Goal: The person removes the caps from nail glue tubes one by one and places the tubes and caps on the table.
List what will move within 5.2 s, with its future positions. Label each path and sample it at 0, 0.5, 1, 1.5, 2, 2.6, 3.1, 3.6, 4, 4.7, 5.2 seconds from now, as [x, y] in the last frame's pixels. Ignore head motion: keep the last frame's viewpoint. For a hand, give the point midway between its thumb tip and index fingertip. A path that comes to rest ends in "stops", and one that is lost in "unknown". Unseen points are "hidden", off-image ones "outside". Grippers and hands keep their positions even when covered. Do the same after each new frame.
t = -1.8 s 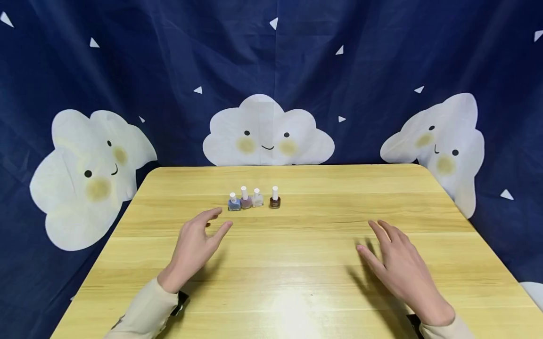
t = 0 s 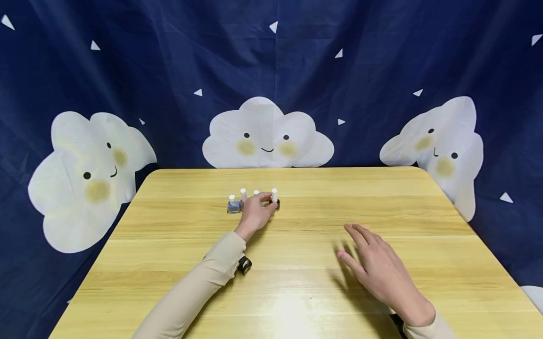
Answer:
dark red nail polish bottle: [276, 204] [278, 206] [282, 216] [287, 227] [288, 234] stops
white nail polish cap with brush: [274, 194] [276, 196] [281, 206] [287, 217] [288, 223] stops
left hand: [274, 199] [276, 204] [281, 214] [286, 227] [288, 234] [289, 236] stops
right hand: [341, 240] [339, 242] [328, 237] [305, 225] [290, 223] [285, 227] [284, 228] [283, 229] stops

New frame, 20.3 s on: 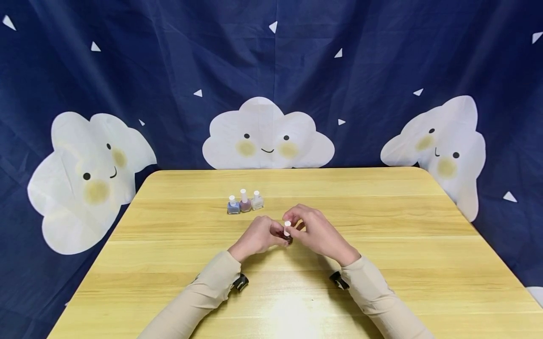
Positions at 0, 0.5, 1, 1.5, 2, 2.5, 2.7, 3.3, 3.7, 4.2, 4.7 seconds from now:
dark red nail polish bottle: [288, 238] [288, 238] [287, 240] [286, 237] [287, 236] [286, 236] [286, 236] [287, 236] [287, 236] [287, 236] [298, 234]
white nail polish cap with brush: [288, 227] [288, 227] [288, 225] [289, 226] [293, 227] [297, 228] [299, 229] [307, 226] [310, 221] [313, 217] [323, 220]
left hand: [287, 244] [288, 243] [287, 243] [288, 243] [287, 243] [287, 243] [287, 243] [287, 242] [287, 243] [287, 243] [299, 240]
right hand: [283, 226] [284, 229] [281, 227] [284, 225] [290, 229] [299, 232] [302, 233] [309, 227] [311, 222] [312, 222] [321, 226]

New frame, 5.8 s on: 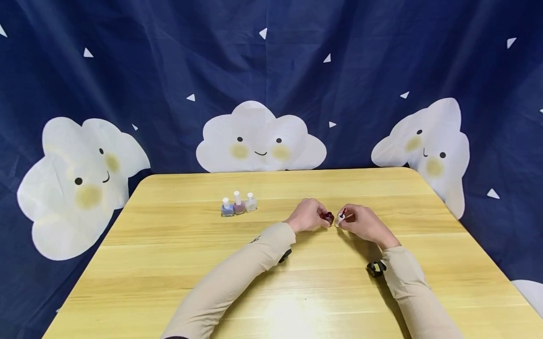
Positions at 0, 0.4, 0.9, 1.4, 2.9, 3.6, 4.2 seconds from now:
left hand: [329, 222] [329, 222] [329, 223] [328, 223] [325, 223] [266, 210] [207, 190]
right hand: [339, 223] [338, 221] [337, 222] [337, 222] [341, 224] [348, 208] [320, 198]

